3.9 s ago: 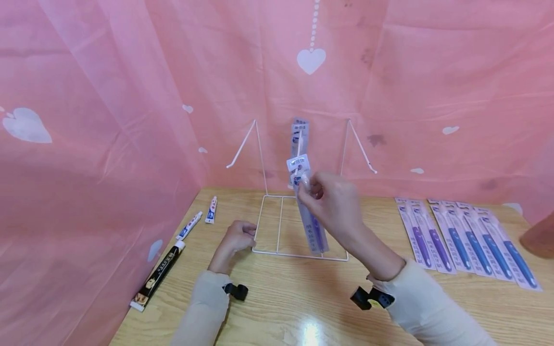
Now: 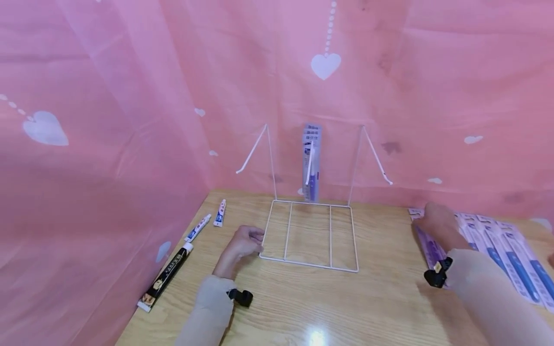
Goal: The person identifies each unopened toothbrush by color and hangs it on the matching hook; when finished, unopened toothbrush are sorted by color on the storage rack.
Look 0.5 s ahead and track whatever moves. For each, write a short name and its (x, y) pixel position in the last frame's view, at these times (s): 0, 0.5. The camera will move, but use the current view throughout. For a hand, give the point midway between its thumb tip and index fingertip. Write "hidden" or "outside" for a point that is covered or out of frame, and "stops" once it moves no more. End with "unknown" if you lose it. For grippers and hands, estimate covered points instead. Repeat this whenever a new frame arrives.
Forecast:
packaged purple toothbrush: (429, 244) (413, 227)
right hand: (429, 222) (417, 202)

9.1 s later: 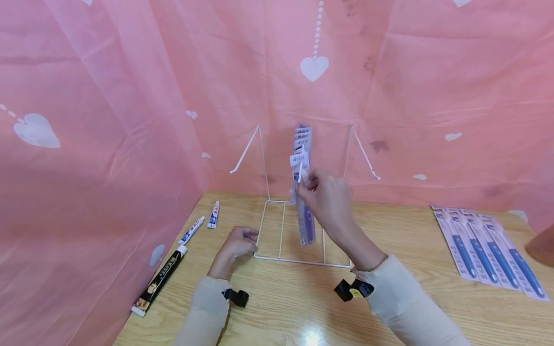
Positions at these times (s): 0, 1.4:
packaged purple toothbrush: (304, 200) (300, 173)
right hand: (311, 186) (314, 168)

